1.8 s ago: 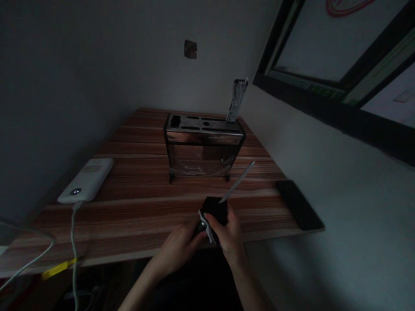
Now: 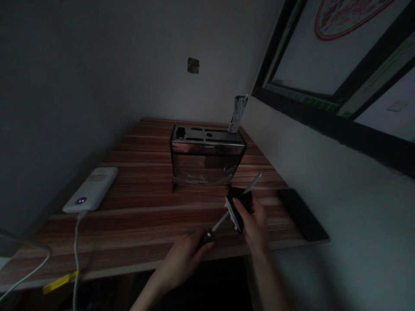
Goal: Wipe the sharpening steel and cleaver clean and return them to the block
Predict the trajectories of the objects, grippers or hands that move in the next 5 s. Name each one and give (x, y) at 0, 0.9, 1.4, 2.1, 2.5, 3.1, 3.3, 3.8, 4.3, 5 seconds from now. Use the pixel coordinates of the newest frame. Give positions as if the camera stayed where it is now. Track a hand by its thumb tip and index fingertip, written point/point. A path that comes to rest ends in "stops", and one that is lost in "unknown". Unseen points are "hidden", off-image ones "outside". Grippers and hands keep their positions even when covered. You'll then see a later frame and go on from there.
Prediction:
sharpening steel with black handle: (223, 219) (224, 221) (222, 219) (227, 210) (228, 210) (230, 209) (225, 218) (225, 219) (225, 221) (219, 222)
black and white cloth: (238, 206) (258, 184) (238, 202) (218, 224) (218, 224) (222, 222) (228, 215) (246, 199) (262, 182) (230, 209)
left hand: (209, 242)/(211, 241) (210, 243)/(210, 246) (209, 242)/(209, 243) (209, 243)/(212, 236) (209, 244)/(212, 236) (211, 246)/(214, 233) (211, 245)/(212, 242) (210, 249)/(210, 244) (210, 248)/(209, 246) (210, 243)/(211, 240)
right hand: (234, 199)/(234, 197) (262, 173)/(259, 174) (237, 194)/(234, 195) (209, 225)/(215, 214) (211, 225)/(216, 214) (217, 219)/(219, 212) (223, 212)/(224, 206) (242, 192)/(243, 191) (264, 175)/(263, 173) (226, 205)/(225, 204)

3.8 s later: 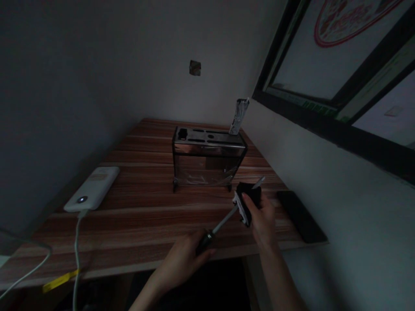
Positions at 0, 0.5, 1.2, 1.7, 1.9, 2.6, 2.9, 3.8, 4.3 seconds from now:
black and white cloth: (246, 200) (262, 183) (230, 210) (218, 225) (219, 225) (221, 226) (230, 216) (259, 187) (244, 196)
left hand: (210, 249)/(210, 244) (210, 248)/(209, 247) (210, 243)/(211, 241) (209, 245)/(213, 236) (209, 247)/(213, 237) (210, 246)/(214, 236) (212, 245)/(212, 241) (210, 245)/(209, 246) (209, 244)/(210, 245)
right hand: (243, 193)/(243, 192) (264, 176)/(263, 174) (226, 206)/(226, 204) (212, 226)/(216, 216) (212, 226)/(216, 217) (216, 224)/(218, 217) (226, 213)/(227, 207) (262, 178)/(258, 178) (246, 188)/(241, 190)

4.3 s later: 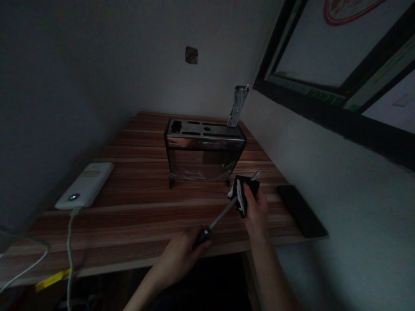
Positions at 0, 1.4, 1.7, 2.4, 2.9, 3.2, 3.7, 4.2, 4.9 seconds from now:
sharpening steel with black handle: (220, 216) (225, 208) (222, 216) (222, 217) (223, 218) (222, 218) (220, 214) (223, 208) (226, 207)
black and white cloth: (243, 192) (217, 220) (224, 215) (249, 189) (258, 182) (255, 185) (223, 211) (214, 221) (221, 216)
left hand: (206, 241)/(207, 241) (207, 241)/(212, 230) (209, 242)/(211, 236) (207, 241)/(207, 240) (207, 242)/(208, 242) (207, 242)/(206, 244) (206, 241)/(208, 235) stops
right hand: (245, 184)/(240, 185) (211, 219)/(214, 211) (219, 212)/(220, 206) (249, 183)/(246, 182) (262, 173)/(259, 174) (259, 175)/(255, 177) (219, 208)/(218, 205) (208, 222)/(212, 211) (217, 213)/(220, 205)

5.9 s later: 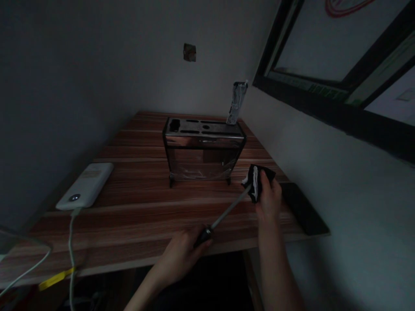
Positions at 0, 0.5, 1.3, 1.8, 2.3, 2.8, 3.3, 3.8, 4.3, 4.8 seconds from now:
sharpening steel with black handle: (222, 217) (226, 203) (226, 208) (221, 216) (223, 216) (224, 216) (223, 207) (224, 206) (226, 208) (224, 215)
black and white cloth: (257, 181) (218, 215) (217, 220) (228, 213) (252, 187) (258, 181) (221, 212) (216, 219) (217, 220) (228, 213)
left hand: (208, 239)/(208, 241) (208, 238)/(210, 233) (208, 240)/(212, 232) (210, 240)/(212, 236) (209, 240)/(208, 239) (209, 241)/(209, 242) (208, 237)/(210, 234) (206, 239)/(211, 231) (208, 241)/(212, 232) (210, 240)/(210, 238)
right hand: (263, 171)/(259, 172) (213, 213)/(213, 208) (211, 221)/(214, 212) (224, 208)/(224, 203) (252, 179)/(249, 179) (262, 171)/(259, 172) (214, 210)/(217, 203) (209, 219)/(214, 208) (210, 220)/(214, 210) (222, 210)/(224, 205)

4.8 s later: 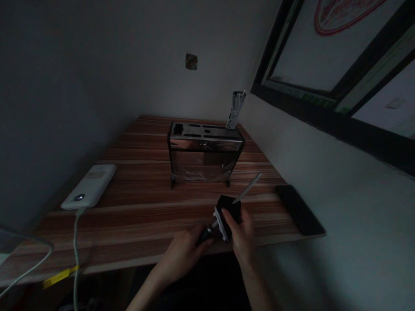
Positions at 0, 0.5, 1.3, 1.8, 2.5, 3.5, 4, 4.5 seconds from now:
sharpening steel with black handle: (223, 215) (224, 216) (222, 212) (220, 211) (204, 194) (144, 51) (190, 37) (211, 58)
black and white cloth: (227, 213) (247, 195) (270, 175) (251, 175) (244, 183) (235, 191) (230, 194) (231, 194)
left hand: (210, 239)/(210, 238) (209, 239)/(209, 240) (206, 238)/(210, 233) (205, 237)/(207, 235) (192, 229)/(190, 216) (104, 47)/(97, 46) outside outside
right hand: (222, 210)/(224, 205) (247, 188)/(245, 186) (272, 167)/(272, 165) (260, 165)/(254, 166) (249, 170)/(242, 174) (240, 179)/(230, 180) (233, 180)/(222, 182) (234, 180)/(223, 183)

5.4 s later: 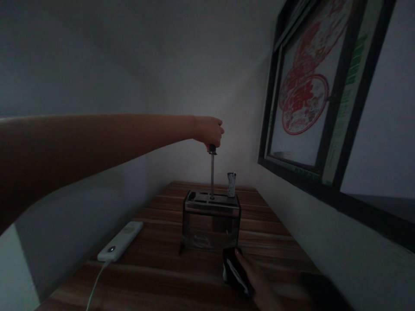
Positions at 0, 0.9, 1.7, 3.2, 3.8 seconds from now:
sharpening steel with black handle: (213, 165) (214, 174) (214, 190) (213, 199) (214, 198)
left hand: (207, 147)/(207, 147) (208, 156)/(209, 155) (210, 180)/(210, 182) (215, 190)/(213, 195) (218, 191)/(219, 196)

